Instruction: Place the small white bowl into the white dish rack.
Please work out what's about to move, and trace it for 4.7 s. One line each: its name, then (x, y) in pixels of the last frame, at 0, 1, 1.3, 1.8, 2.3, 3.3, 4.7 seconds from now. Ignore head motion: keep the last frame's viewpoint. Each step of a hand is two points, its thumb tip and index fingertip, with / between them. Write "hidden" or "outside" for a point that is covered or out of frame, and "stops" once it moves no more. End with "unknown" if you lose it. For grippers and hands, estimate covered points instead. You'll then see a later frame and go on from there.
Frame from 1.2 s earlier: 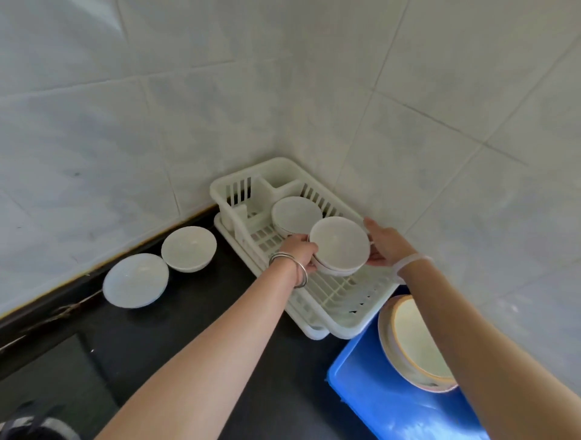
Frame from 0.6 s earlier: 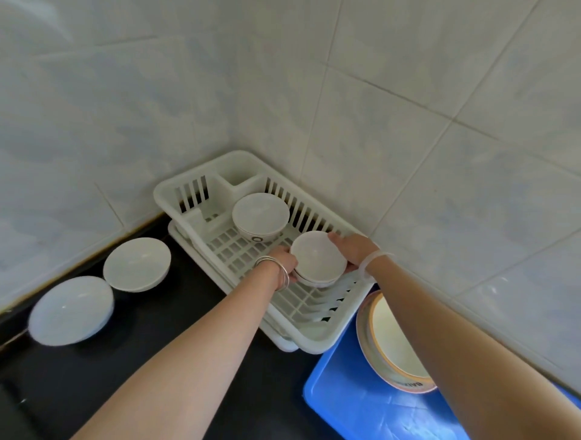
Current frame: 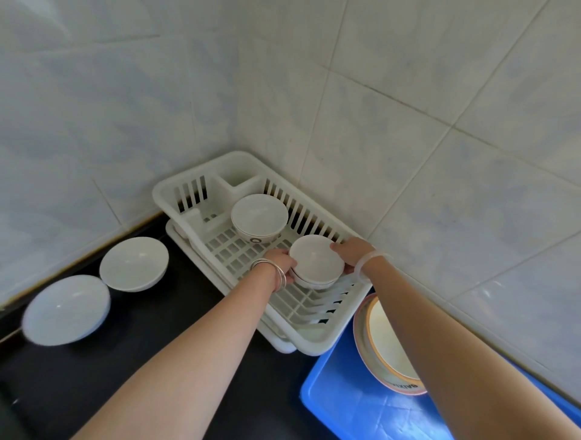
small bluish-white bowl: (66, 309) (66, 309) (71, 309) (76, 308) (79, 321) (87, 314) (261, 270)
small cream-white bowl: (134, 264) (134, 264) (134, 264) (129, 257) (68, 300) (80, 300) (262, 261)
left hand: (295, 267)/(297, 256) (77, 326)/(55, 314) (59, 338)/(24, 329) (52, 339)/(35, 322) (18, 335)/(29, 327) (41, 313)/(41, 303) (251, 242)/(253, 248)
right hand: (329, 242)/(333, 254) (163, 281)/(168, 281) (148, 275)/(163, 274) (156, 273)/(147, 265) (104, 288)/(107, 286) (94, 287)/(104, 286) (279, 265)/(281, 274)

